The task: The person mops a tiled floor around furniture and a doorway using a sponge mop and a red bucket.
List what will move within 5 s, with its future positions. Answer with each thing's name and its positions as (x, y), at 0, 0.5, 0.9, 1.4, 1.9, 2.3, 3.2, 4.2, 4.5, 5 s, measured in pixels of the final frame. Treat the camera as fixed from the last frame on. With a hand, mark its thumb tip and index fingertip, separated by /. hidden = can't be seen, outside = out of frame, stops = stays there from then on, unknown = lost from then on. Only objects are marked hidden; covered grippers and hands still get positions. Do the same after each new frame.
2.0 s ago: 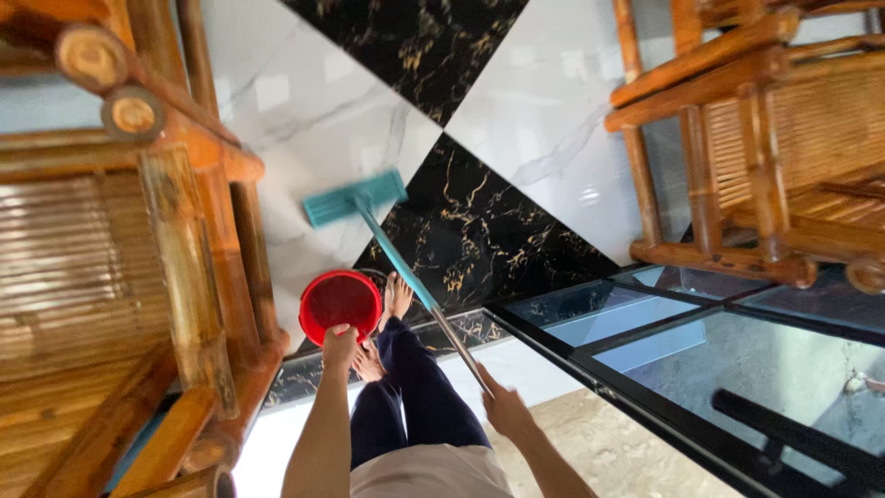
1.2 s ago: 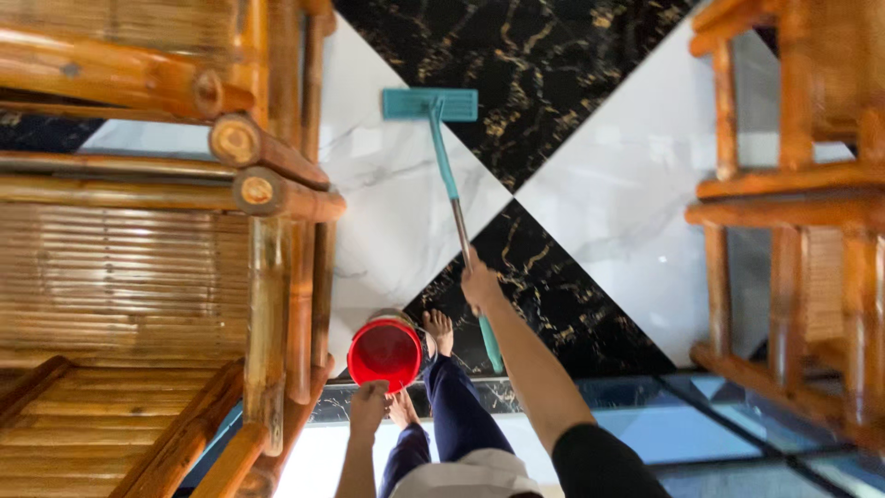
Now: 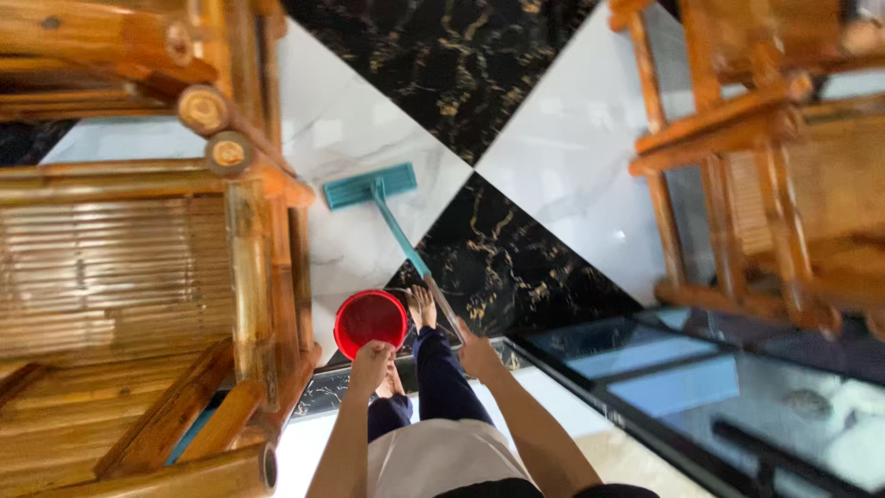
teal sponge mop with metal handle: (426, 277) (459, 345) (458, 275) (464, 271) (465, 270) (471, 266) (482, 333) (480, 340) (474, 362) (478, 402)
red bucket with colorful label: (372, 324) (372, 324) (372, 324) (372, 324) (387, 282) (394, 296) (424, 439) (396, 420) (394, 425) (399, 434)
left hand: (391, 345)/(396, 347) (402, 357)/(402, 358) (406, 354)/(409, 358) (431, 287)/(410, 274) (413, 289)/(412, 294) (387, 324)/(391, 328) (421, 443)/(426, 447) (400, 434)/(404, 435) (402, 429)/(395, 424) (456, 392)/(459, 386)
right hand: (461, 347)/(461, 315) (489, 434)/(489, 400) (490, 360)/(492, 328) (489, 355)/(494, 327) (487, 351)/(494, 323) (499, 356)/(503, 327) (512, 415)/(516, 380) (503, 429)/(514, 396) (509, 445)/(513, 411) (521, 490)/(523, 452)

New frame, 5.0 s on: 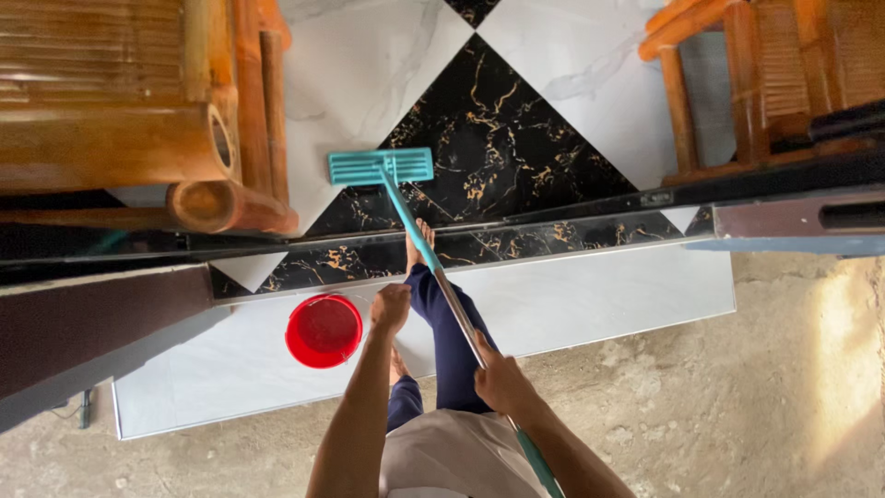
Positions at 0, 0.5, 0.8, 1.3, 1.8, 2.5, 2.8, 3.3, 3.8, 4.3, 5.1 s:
teal sponge mop with metal handle: (437, 271) (395, 147) (385, 196) (434, 299) (429, 287) (480, 302) (514, 287) (470, 176) (508, 194) (528, 239) (466, 171)
left hand: (406, 289)/(409, 287) (393, 298)/(396, 293) (385, 299)/(389, 295) (421, 295)/(420, 293) (435, 322)/(445, 299) (492, 344)/(490, 319) (517, 328)/(519, 309) (477, 241)/(485, 220) (517, 262)/(514, 256) (545, 311)/(533, 293) (469, 227)/(470, 213)
right hand: (480, 368)/(484, 330) (416, 234)/(419, 195) (418, 282)/(417, 241) (495, 395)/(486, 348) (490, 381)/(478, 332) (554, 410)/(536, 358) (575, 398)/(562, 350) (502, 265)/(494, 226) (538, 280)/(536, 243) (582, 326)/(568, 285) (475, 254)/(474, 233)

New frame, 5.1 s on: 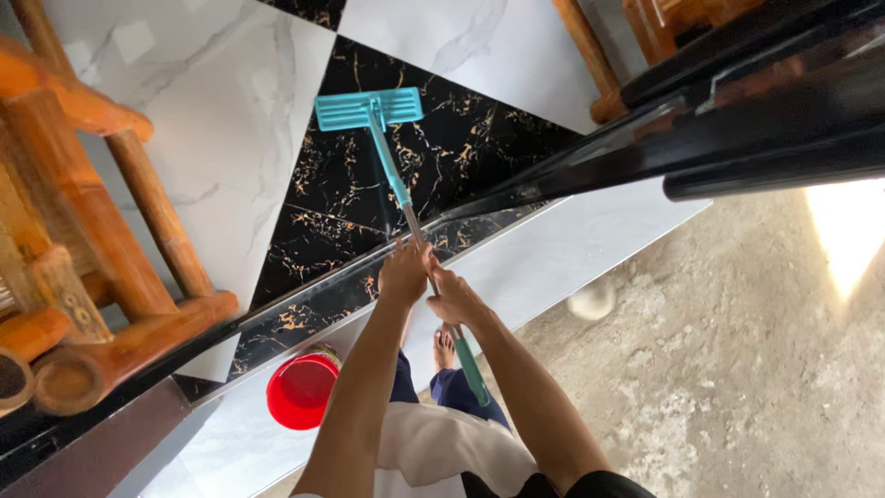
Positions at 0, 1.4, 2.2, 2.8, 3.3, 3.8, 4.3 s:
teal sponge mop with metal handle: (407, 206) (265, 67) (345, 222) (429, 269) (458, 276) (475, 281) (518, 295)
left hand: (428, 261)/(427, 243) (336, 290)/(328, 278) (392, 301)/(385, 279) (475, 299)/(467, 269) (498, 303)/(489, 281) (509, 271)/(528, 267) (565, 294)/(574, 300)
right hand: (436, 299)/(432, 272) (307, 157)/(306, 114) (414, 302)/(396, 256) (521, 340)/(488, 301) (568, 355)/(537, 327) (611, 352)/(602, 359) (682, 364)/(683, 374)

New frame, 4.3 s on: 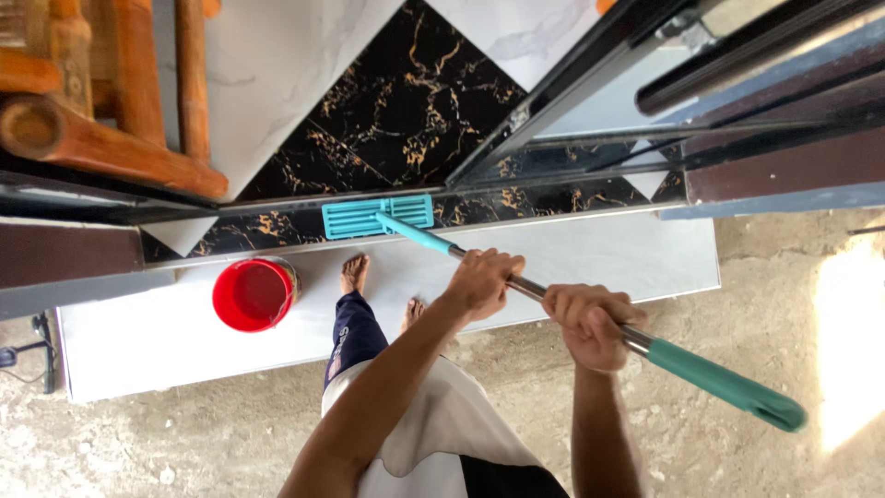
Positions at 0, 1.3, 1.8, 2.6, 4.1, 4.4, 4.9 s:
teal sponge mop with metal handle: (454, 250) (365, 270) (302, 289) (372, 276) (490, 259) (589, 247) (554, 262)
left hand: (502, 277)/(510, 284) (415, 286)/(421, 285) (356, 304)/(361, 297) (419, 291)/(424, 294) (512, 283)/(515, 284) (612, 278)/(616, 280) (582, 289)/(587, 286)
right hand: (590, 312)/(591, 333) (478, 295)/(485, 311) (383, 311)/(403, 323) (465, 327)/(478, 337) (598, 331)/(609, 332) (719, 329)/(726, 335) (693, 326)/(694, 332)

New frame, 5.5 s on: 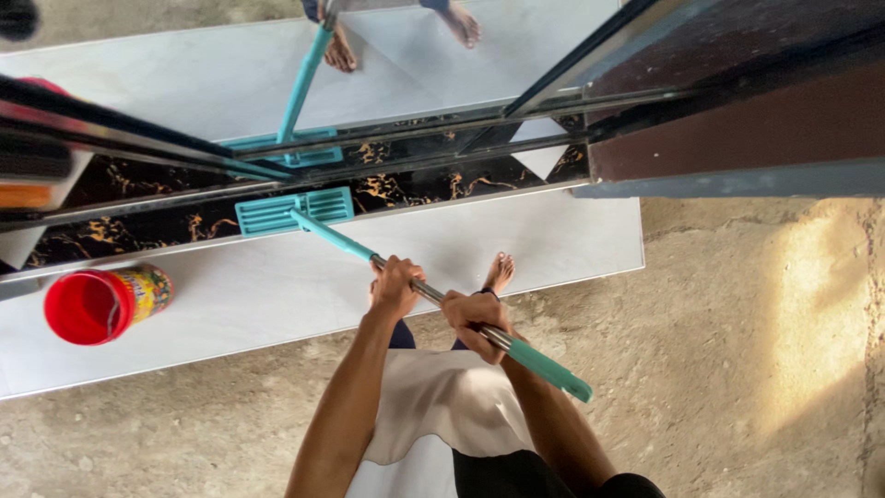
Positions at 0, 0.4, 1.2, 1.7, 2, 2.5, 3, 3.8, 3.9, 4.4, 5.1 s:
teal sponge mop with metal handle: (375, 259) (496, 231) (607, 240) (550, 258) (498, 262) (493, 258) (619, 220) (639, 220) (637, 220) (608, 228) (458, 238)
left hand: (418, 280)/(420, 285) (529, 256)/(534, 261) (621, 280)/(618, 287) (577, 290)/(576, 297) (528, 292)/(530, 295) (516, 286)/(515, 291) (635, 256)/(631, 264) (638, 268)/(636, 271) (640, 268)/(636, 271) (620, 272)/(623, 273) (486, 270)/(488, 265)
right hand: (464, 331)/(477, 331) (611, 308)/(626, 311) (711, 355)/(729, 365) (668, 365)/(675, 372) (634, 377)/(615, 363) (608, 344)/(622, 345) (754, 302)/(765, 313) (796, 314)/(797, 323) (797, 314)/(793, 324) (756, 310)/(763, 323) (565, 285)/(573, 292)

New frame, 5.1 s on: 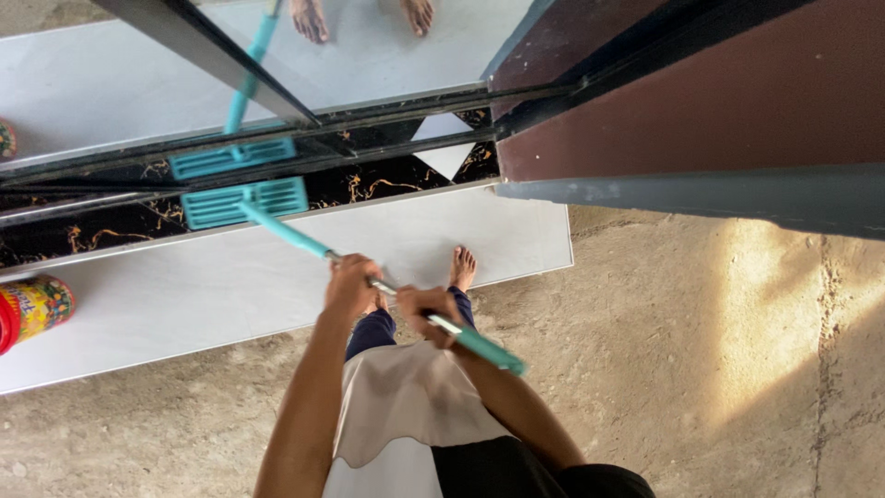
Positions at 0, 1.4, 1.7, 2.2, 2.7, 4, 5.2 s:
teal sponge mop with metal handle: (330, 255) (523, 246) (519, 242) (491, 227) (429, 231) (89, 235) outside
left hand: (378, 287)/(380, 282) (537, 281)/(535, 287) (532, 278)/(528, 284) (510, 261)/(508, 266) (468, 269)/(474, 263) (188, 284)/(153, 243) outside
right hand: (412, 319)/(425, 326) (606, 341)/(624, 348) (602, 336)/(621, 341) (567, 313)/(581, 322) (515, 329)/(530, 337) (151, 298)/(158, 299) outside

